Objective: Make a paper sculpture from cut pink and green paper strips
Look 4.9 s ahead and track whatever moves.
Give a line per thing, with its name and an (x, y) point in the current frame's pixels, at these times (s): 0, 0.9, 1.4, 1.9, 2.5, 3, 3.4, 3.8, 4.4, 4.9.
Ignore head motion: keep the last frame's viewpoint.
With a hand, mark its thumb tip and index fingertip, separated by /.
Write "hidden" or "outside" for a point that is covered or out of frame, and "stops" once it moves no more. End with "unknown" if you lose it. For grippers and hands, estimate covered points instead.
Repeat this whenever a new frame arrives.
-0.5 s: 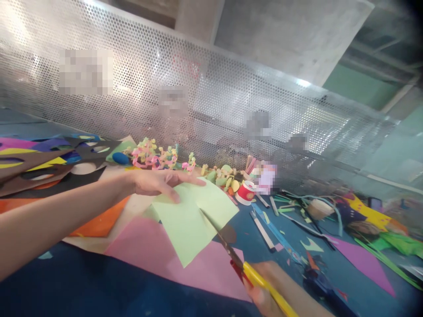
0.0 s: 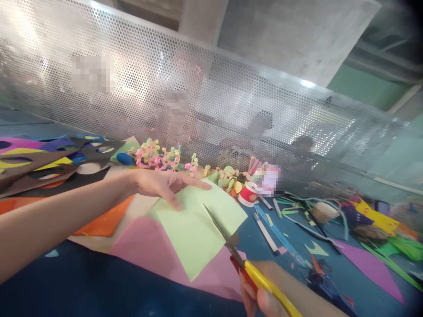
large light green paper sheet: (194, 229) (195, 237) (194, 237) (192, 240) (191, 246) (191, 248) (191, 246) (191, 250) (190, 251) (185, 252)
scissors with red and yellow handles: (247, 268) (243, 269) (242, 268) (242, 267) (237, 264) (237, 268) (237, 265) (233, 261) (232, 262) (229, 260)
left hand: (181, 212)/(211, 190) (182, 218)/(215, 194) (182, 218)/(215, 192) (182, 220)/(215, 192) (180, 228)/(217, 195) (180, 230)/(219, 197) (179, 230)/(218, 197) (177, 236)/(219, 203) (176, 241)/(220, 205) (177, 242)/(220, 206)

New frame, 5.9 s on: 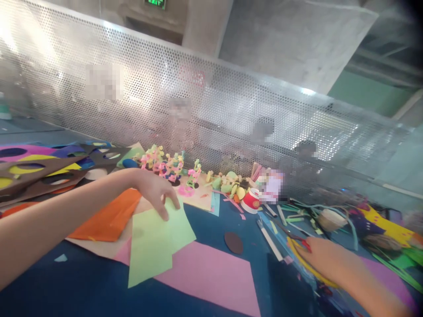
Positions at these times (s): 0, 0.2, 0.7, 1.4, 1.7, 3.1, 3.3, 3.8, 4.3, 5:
large light green paper sheet: (151, 244) (139, 231) stops
small light green paper rectangle: (180, 229) (215, 212) (215, 226) (210, 246) (204, 262) (198, 261) stops
left hand: (164, 219)/(180, 209) (209, 207)/(216, 191) (202, 209)/(207, 216) (213, 230)/(213, 232) (213, 232)/(202, 241) (212, 227)/(208, 238) stops
right hand: (289, 240)/(307, 259) (285, 240)/(295, 251) (226, 223)/(224, 219) (234, 224)/(228, 229) (227, 229)/(223, 235) (226, 231)/(224, 238) (223, 234)/(224, 241) (225, 235)/(224, 242) (231, 225)/(225, 243) (225, 237)/(223, 243)

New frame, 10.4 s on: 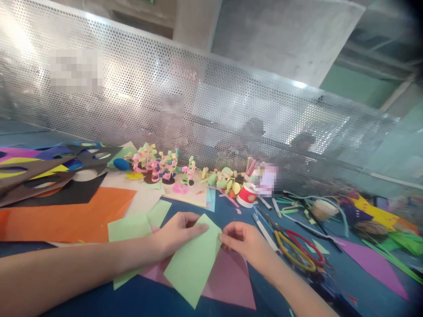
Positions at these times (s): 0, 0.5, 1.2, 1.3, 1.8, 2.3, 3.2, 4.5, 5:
small light green paper rectangle: (194, 260) (194, 257) (214, 203) (218, 189) (214, 178) (228, 180) (232, 183) (234, 180) (239, 181)
left hand: (209, 224)/(208, 235) (218, 233)/(216, 218) (232, 175)/(230, 178) (235, 162)/(230, 165) (223, 149)/(222, 153) (234, 148)/(232, 150) (230, 150)/(230, 155) (233, 148)/(230, 152) (234, 147)/(232, 152)
right hand: (218, 238)/(223, 240) (219, 240)/(225, 238) (228, 181)/(232, 181) (231, 165)/(231, 168) (225, 151)/(224, 154) (239, 148)/(235, 153) (238, 151)/(236, 153) (240, 149)/(239, 152) (242, 147)/(239, 154)

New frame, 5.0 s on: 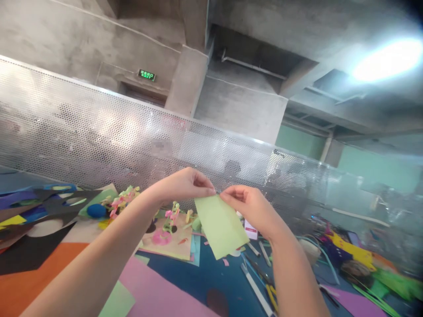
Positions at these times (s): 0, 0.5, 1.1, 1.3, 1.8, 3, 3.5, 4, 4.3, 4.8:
left hand: (214, 194)/(214, 197) (214, 197)/(213, 198) (212, 196)/(211, 196) (212, 197)/(211, 197) (212, 196)/(211, 197) (213, 183)/(211, 197) (212, 193)/(211, 193) (212, 196)/(210, 199) stops

